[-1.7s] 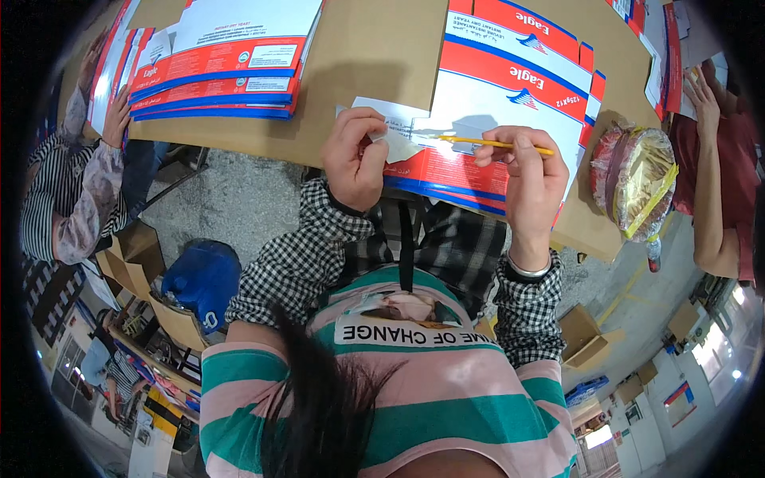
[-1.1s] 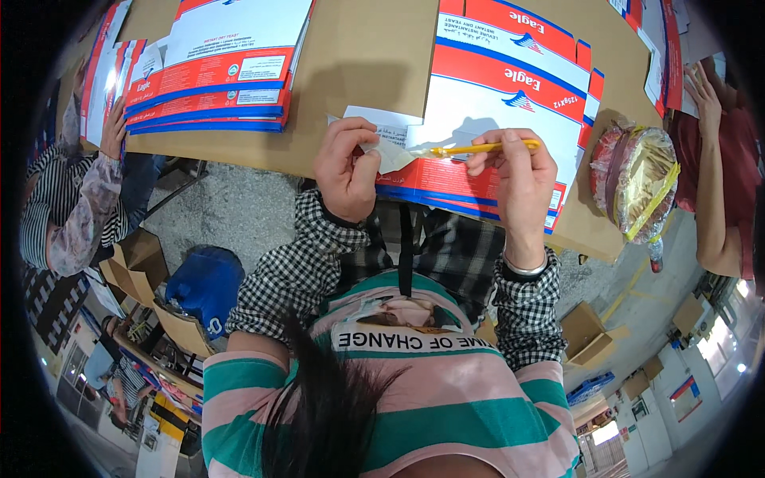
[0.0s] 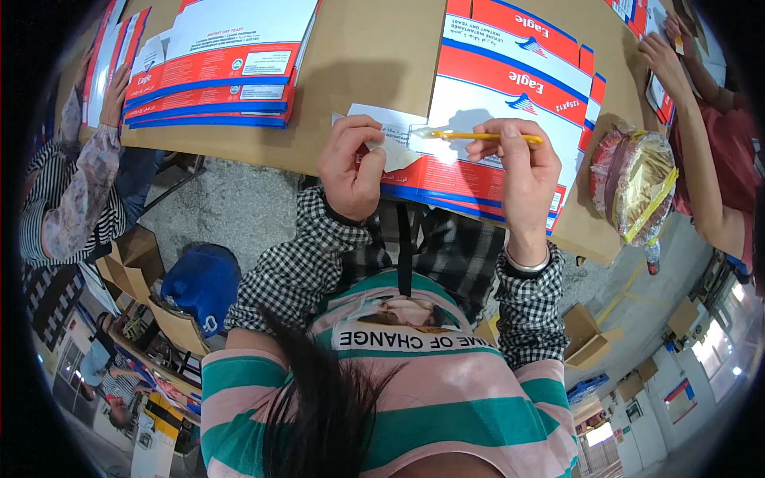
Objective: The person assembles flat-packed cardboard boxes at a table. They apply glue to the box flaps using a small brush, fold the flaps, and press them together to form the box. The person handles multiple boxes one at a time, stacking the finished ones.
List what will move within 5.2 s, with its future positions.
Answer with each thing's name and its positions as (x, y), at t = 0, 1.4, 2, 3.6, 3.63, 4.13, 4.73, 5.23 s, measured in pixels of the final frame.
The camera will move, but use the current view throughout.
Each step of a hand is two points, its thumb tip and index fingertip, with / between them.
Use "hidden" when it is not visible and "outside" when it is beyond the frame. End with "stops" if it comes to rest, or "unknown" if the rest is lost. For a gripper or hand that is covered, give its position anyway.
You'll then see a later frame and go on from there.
yellow-handled glue brush: (476, 136) (573, 187) (625, 250) (570, 214) (575, 216) (509, 176) (495, 175) (492, 179)
flat red, white and blue Eagle carton: hidden (499, 124) (484, 116) (233, 12) stops
right hand: (502, 127)/(488, 130) (631, 206)/(609, 194) (665, 289)/(653, 273) (631, 239)/(611, 227) (624, 231)/(605, 220) (556, 177)/(538, 174) (533, 167)/(512, 165) (528, 168)/(506, 170)

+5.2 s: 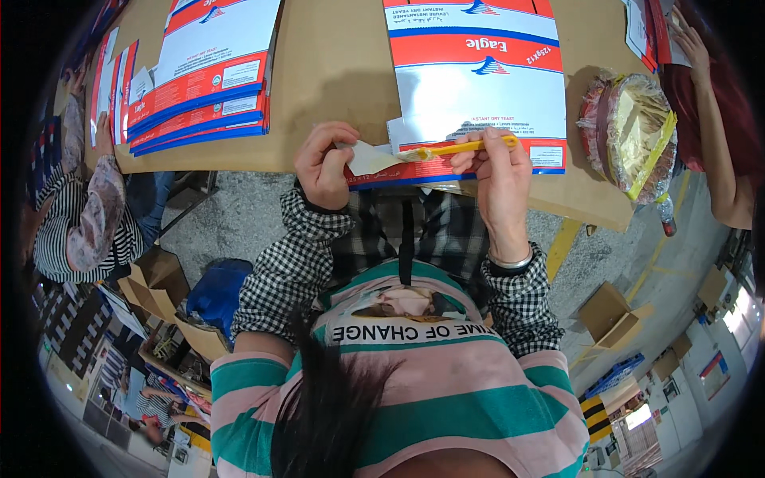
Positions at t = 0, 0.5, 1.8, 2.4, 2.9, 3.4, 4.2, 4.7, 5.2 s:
yellow-handled glue brush: (460, 148) (453, 157) (438, 168) (430, 176) (425, 174) (461, 150) (483, 145) (458, 160) (458, 160)
right hand: (495, 130)/(474, 137) (484, 145)/(469, 147) (466, 166)/(456, 167) (456, 177)/(449, 174) (455, 177)/(446, 173) (498, 138)/(482, 140) (533, 148)/(508, 134) (482, 158)/(467, 154) (486, 159)/(468, 153)

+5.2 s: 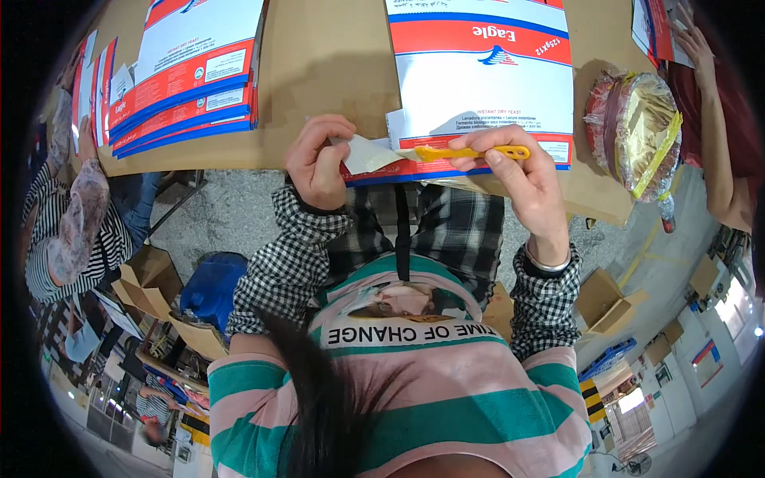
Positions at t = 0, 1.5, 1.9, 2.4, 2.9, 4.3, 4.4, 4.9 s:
yellow-handled glue brush: (464, 153) (544, 190) (577, 239) (608, 299) (604, 271) (507, 119) (504, 109) (498, 104)
flat red, white and blue Eagle carton: (482, 81) (482, 77) (471, 83) (385, 115) (193, 19) (161, 27) stops
left hand: (338, 148)/(345, 133) (358, 119)/(361, 114) (406, 174)/(393, 159) (272, 179)/(297, 167) (128, 106)/(141, 99) unknown
right hand: (493, 152)/(475, 145) (578, 210)/(564, 196) (611, 266)/(606, 251) (636, 336)/(637, 317) (644, 318)/(641, 291) (563, 136)/(545, 119) (557, 122)/(540, 111) (543, 112)/(528, 102)

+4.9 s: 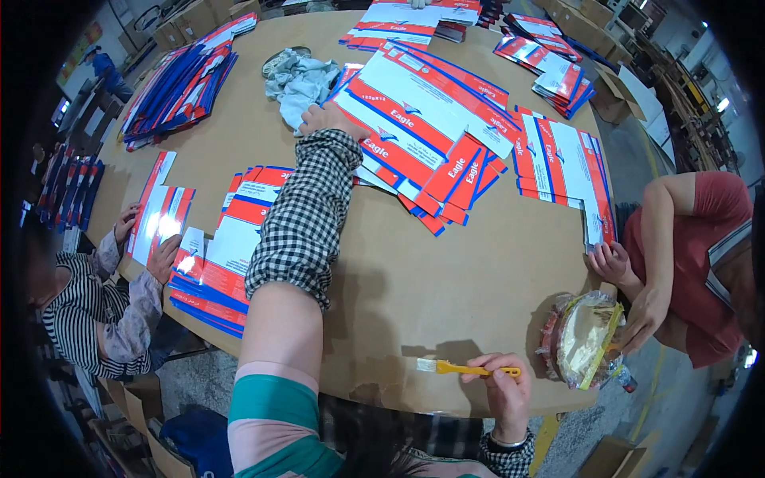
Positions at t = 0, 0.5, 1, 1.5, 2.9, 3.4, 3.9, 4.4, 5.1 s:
yellow-handled glue brush: (469, 369) (469, 368) (474, 365) (477, 383) outside outside outside outside outside
bunch of flat Eagle cartons: (418, 110) (406, 123) (419, 129) (432, 94) (394, 445) (407, 406) (393, 432) (410, 389) (445, 386)
left hand: (365, 135)/(326, 112) (363, 124)/(336, 113) (384, 134)/(362, 125) (354, 68)/(354, 63) (384, 450)/(369, 434) (395, 357)/(360, 288) (340, 378)/(346, 350) (363, 394)/(359, 374) (401, 438)/(400, 432)
right hand: (498, 369)/(488, 365) (498, 368)/(489, 364) (502, 366)/(492, 361) (508, 387)/(497, 382) outside outside outside outside outside

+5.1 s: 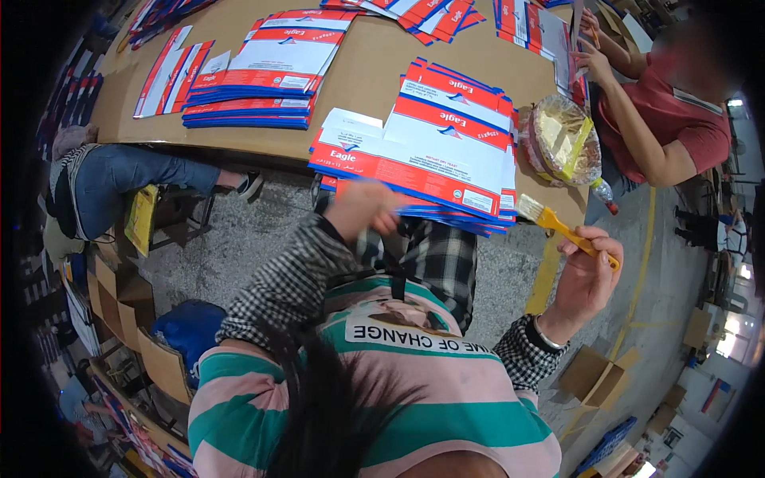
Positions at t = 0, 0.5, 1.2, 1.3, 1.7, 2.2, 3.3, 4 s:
yellow-handled glue brush: (569, 233) (541, 191) (549, 162) (564, 154) (593, 148) (559, 131) (433, 120) (431, 126)
bunch of flat Eagle cartons: (440, 146) (444, 150) (442, 137) (442, 133) (450, 132) stops
left hand: (400, 203)/(397, 205) (348, 168)/(325, 143) (368, 168)/(362, 124) (366, 159)/(363, 120) (369, 132)/(361, 135) (358, 133)/(358, 136) (370, 136)/(368, 133) (371, 138)/(369, 135)
right hand: (607, 256)/(597, 241) (586, 208)/(570, 194) (587, 175)/(575, 163) (602, 171)/(591, 155) (611, 153)/(608, 148) (576, 123)/(574, 123) (459, 111)/(450, 113) (453, 117)/(444, 118)

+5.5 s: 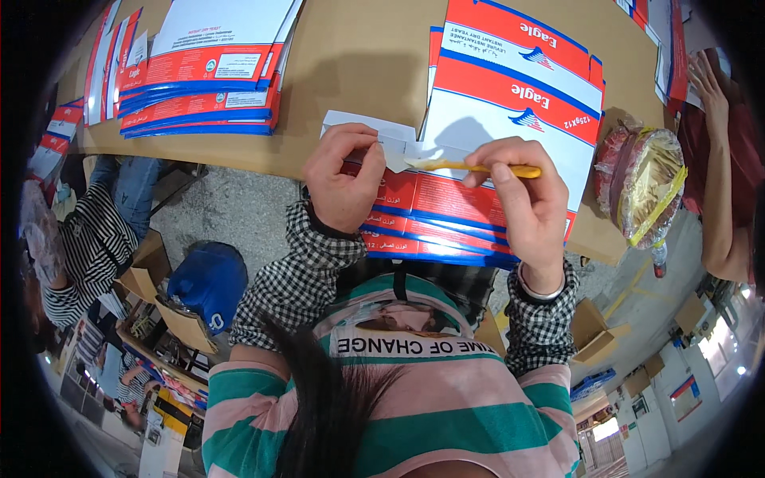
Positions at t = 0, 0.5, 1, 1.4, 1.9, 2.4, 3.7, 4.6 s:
yellow-handled glue brush: (472, 166) (488, 155) (473, 162) (480, 154) (479, 159) (479, 159) (604, 238) (624, 302)
left hand: (375, 147)/(372, 142) (375, 149)/(372, 144) (376, 148)/(373, 143) (377, 149)/(373, 144) (377, 149)/(373, 144) (377, 149)/(373, 144) (389, 131)/(373, 99) (301, 174)/(274, 143)
right hand: (497, 167)/(490, 163) (517, 165)/(507, 146) (497, 168)/(483, 153) (503, 167)/(489, 152) (501, 172)/(489, 161) (499, 171)/(488, 162) (633, 269)/(636, 251) (641, 358)/(656, 330)

